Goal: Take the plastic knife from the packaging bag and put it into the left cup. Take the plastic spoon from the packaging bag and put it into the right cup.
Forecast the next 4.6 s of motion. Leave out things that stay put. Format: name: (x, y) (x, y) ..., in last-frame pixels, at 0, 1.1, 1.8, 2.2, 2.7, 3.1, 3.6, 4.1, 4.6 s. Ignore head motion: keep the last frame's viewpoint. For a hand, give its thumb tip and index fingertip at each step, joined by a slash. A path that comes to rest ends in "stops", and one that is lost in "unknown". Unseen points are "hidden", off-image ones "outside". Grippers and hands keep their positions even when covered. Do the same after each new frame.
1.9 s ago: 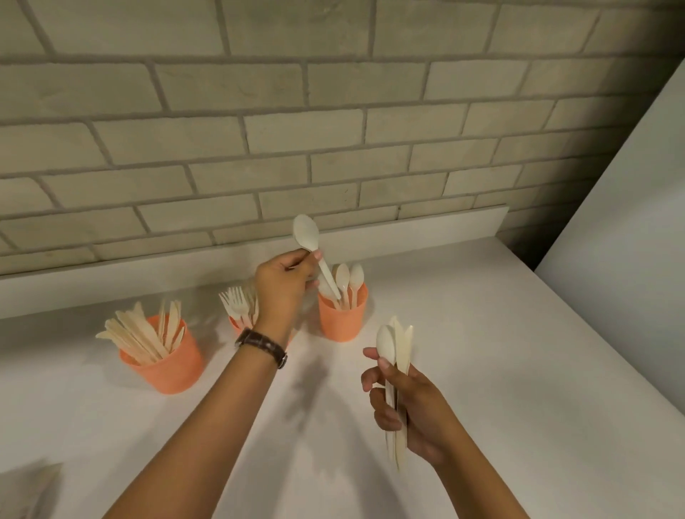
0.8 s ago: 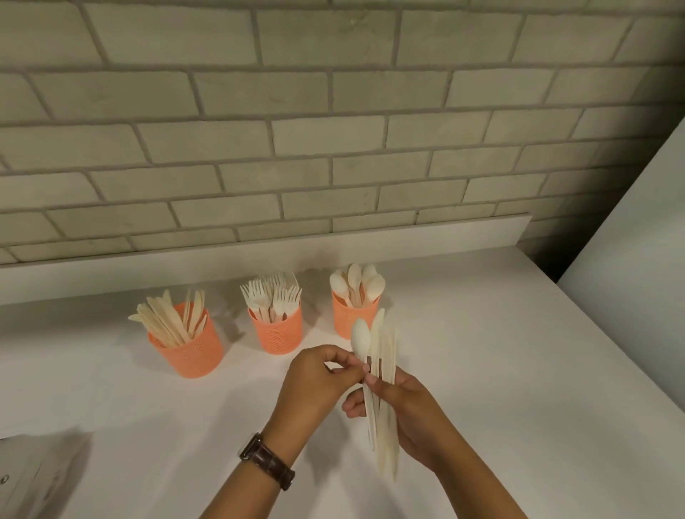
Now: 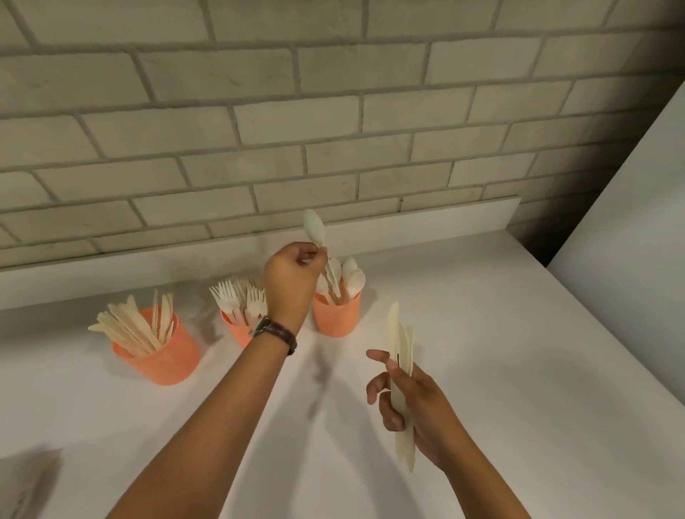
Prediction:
translucent plastic packaging bag: (24, 487) (24, 487) (24, 487) (24, 487) outside outside outside outside outside
bunch of plastic knives: (401, 383) (108, 298) (57, 346) hidden hidden hidden hidden hidden hidden
left hand: (323, 249)/(321, 251) (10, 390)/(20, 386) outside outside outside outside outside outside outside
right hand: (386, 359)/(366, 354) (89, 302)/(85, 318) (43, 367)/(50, 335) outside outside outside outside outside outside

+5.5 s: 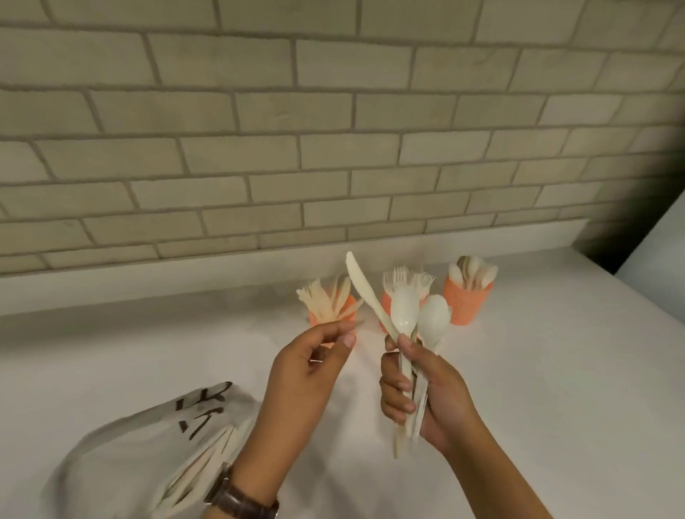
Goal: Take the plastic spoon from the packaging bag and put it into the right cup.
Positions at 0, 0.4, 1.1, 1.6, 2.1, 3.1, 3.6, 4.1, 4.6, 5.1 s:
bunch of plastic cutlery, mostly spoons: (415, 364) (500, 346) (511, 325) (509, 330) (504, 343) (508, 337) (500, 335) (500, 337) (496, 338) (493, 337)
cream plastic knife: (381, 314) (451, 311) (336, 265) hidden hidden hidden hidden hidden hidden hidden
pair of cream plastic knives: hidden hidden hidden (483, 323) (482, 337) (333, 264) (339, 300) (340, 310) (327, 283) hidden
pair of cream plastic knives: hidden hidden hidden hidden hidden (494, 335) (484, 333) (484, 334) (481, 336) (476, 332)
left hand: (352, 336)/(361, 326) (459, 315)/(460, 306) (343, 268)/(334, 268) (431, 311)/(435, 309) (490, 336)/(491, 340) (338, 265)/(336, 267) (336, 303)/(332, 294) (355, 302)/(332, 300) (334, 293)/(331, 292) (395, 293)/(393, 291)
right hand: (396, 337)/(383, 352) (472, 330)/(473, 360) (500, 304)/(467, 316) (489, 315)/(471, 324) (483, 327)/(469, 345) (488, 323)/(478, 324) (480, 321)/(466, 323) (480, 322)/(464, 324) (477, 324)/(462, 326) (473, 320)/(456, 326)

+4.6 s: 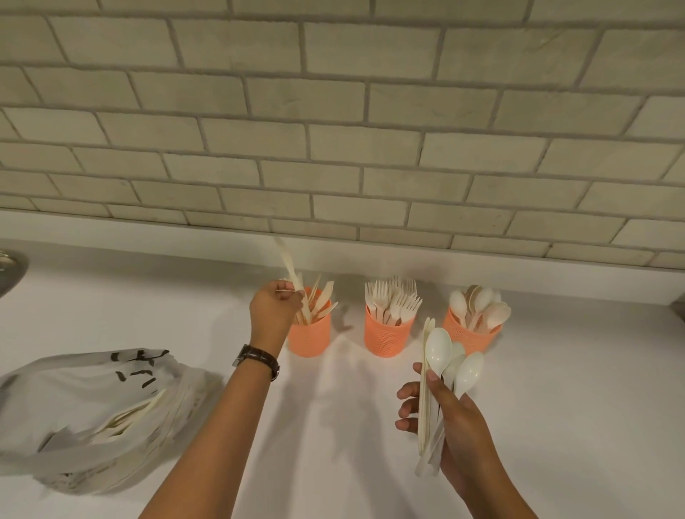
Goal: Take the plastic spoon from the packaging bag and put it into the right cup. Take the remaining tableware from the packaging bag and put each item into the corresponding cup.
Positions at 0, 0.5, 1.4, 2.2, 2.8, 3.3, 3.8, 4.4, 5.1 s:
bunch of plastic cutlery, mostly spoons: (442, 394) (435, 391) (448, 383) (468, 354) (486, 285) (481, 286) (508, 277) (477, 300) hidden
pair of cream plastic knives: (425, 385) (416, 379) (293, 281) hidden hidden hidden hidden hidden hidden
left hand: (301, 293)/(295, 290) (342, 309)/(342, 306) (294, 280)/(298, 284) (400, 352)/(410, 348) (376, 343)/(391, 339) (374, 350)/(390, 347) (377, 350)/(395, 344) (370, 351)/(389, 353) (46, 417)/(46, 406)
right hand: (424, 370)/(408, 367) (416, 364)/(398, 365) (425, 361)/(410, 363) (467, 360)/(454, 358) (468, 286)/(468, 291) (465, 275)/(461, 282) (477, 275)/(488, 290) (462, 313)/(481, 283) (180, 394)/(175, 387)

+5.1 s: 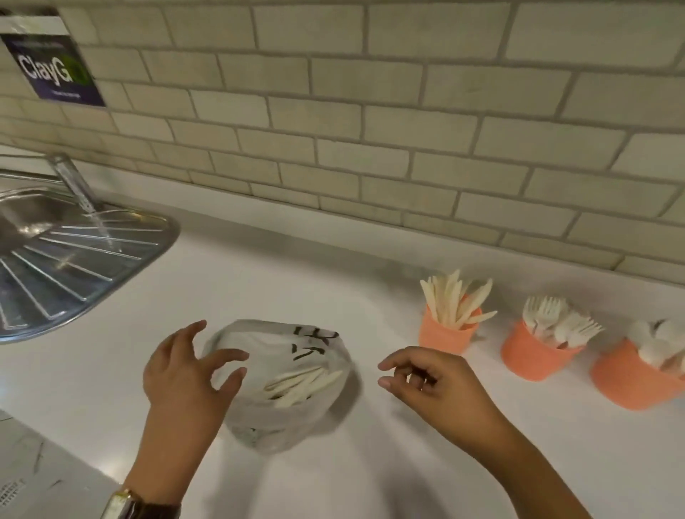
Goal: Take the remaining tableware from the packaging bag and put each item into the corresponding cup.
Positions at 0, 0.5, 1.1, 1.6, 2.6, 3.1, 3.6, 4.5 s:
translucent plastic packaging bag: (284, 383) (302, 396) (282, 390) (274, 402) stops
bunch of plastic cutlery with forks: hidden (266, 407) (257, 394) (328, 328) (679, 473) outside outside outside
cream plastic knife: hidden hidden hidden hidden hidden (678, 477) (455, 282) hidden
white plastic spoon: hidden hidden hidden (333, 307) (676, 444) outside (668, 424) outside
left hand: (245, 373)/(244, 363) (233, 420)/(239, 352) (222, 404)/(218, 335) (218, 363)/(206, 333) (660, 497)/(649, 488) (666, 467)/outside (455, 290)/(457, 293) outside
right hand: (379, 382)/(377, 374) (278, 411)/(266, 392) (269, 389)/(269, 379) (320, 274)/(329, 286) (668, 423)/(624, 404) outside/(674, 426) (663, 396)/(642, 395) outside

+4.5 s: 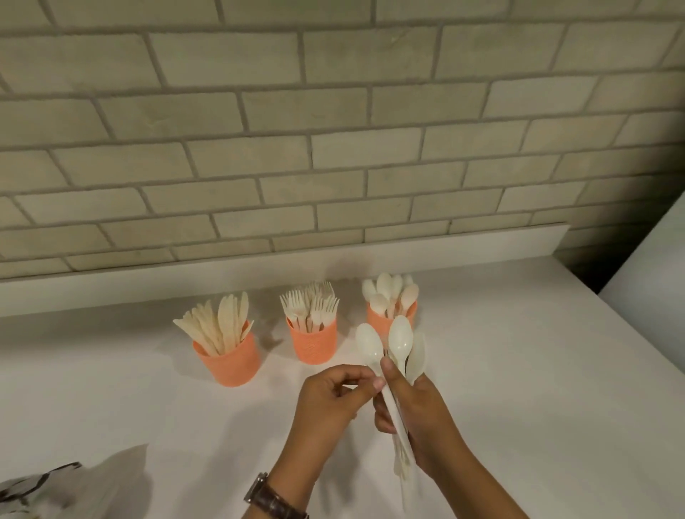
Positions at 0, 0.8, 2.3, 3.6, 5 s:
bunch of plastic cutlery with forks: (407, 391) (475, 402) (469, 396) (339, 406) (365, 382)
white plastic spoon: (383, 383) (380, 297) hidden hidden hidden
white plastic spoon: (400, 366) (476, 381) (393, 298) hidden hidden
cream plastic knife: hidden hidden (463, 380) (291, 345) hidden
left hand: (380, 379)/(379, 377) (388, 299)/(373, 283) (399, 300)/(377, 296) (304, 359)/(302, 365) (352, 431)/(354, 435)
right hand: (376, 360)/(369, 377) (435, 384)/(439, 372) (426, 387)/(428, 362) (300, 426)/(312, 406) (350, 361)/(327, 376)

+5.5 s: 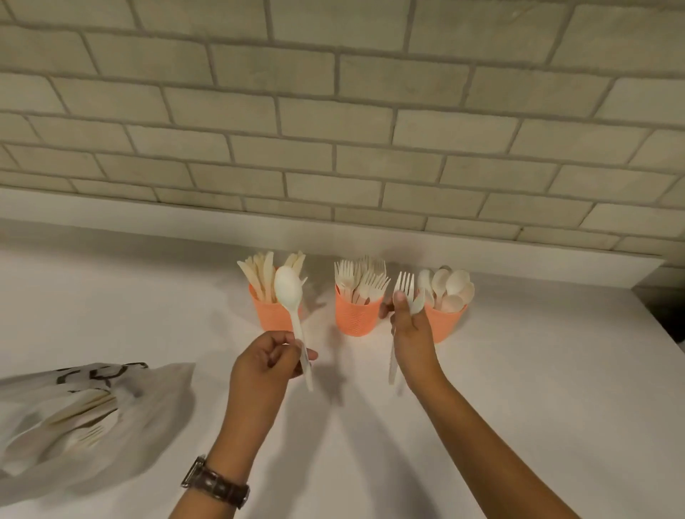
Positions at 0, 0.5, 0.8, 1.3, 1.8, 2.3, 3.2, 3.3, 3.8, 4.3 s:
translucent plastic packaging bag: (86, 426) (86, 426) (86, 426) (86, 426) (86, 426) (86, 426) (86, 426) (86, 426) outside outside
bunch of plastic cutlery with forks: (402, 316) (372, 259) (354, 271) hidden hidden hidden hidden hidden hidden hidden
white plastic spoon: (295, 321) (261, 325) (267, 327) (270, 326) (340, 315) (445, 277) hidden hidden hidden hidden
left hand: (292, 347)/(303, 347) (260, 350)/(266, 349) (265, 346)/(272, 349) (269, 346)/(276, 348) (348, 329)/(350, 320) (444, 289)/(440, 284) outside outside outside outside
right hand: (396, 289)/(381, 312) (359, 244)/(353, 250) (346, 271)/(338, 257) (336, 294)/(375, 240) (409, 335)/(412, 318) (498, 423)/(489, 421) (150, 418)/(145, 422) (70, 425)/(67, 425) (95, 436)/(62, 387) (106, 427)/(94, 415)

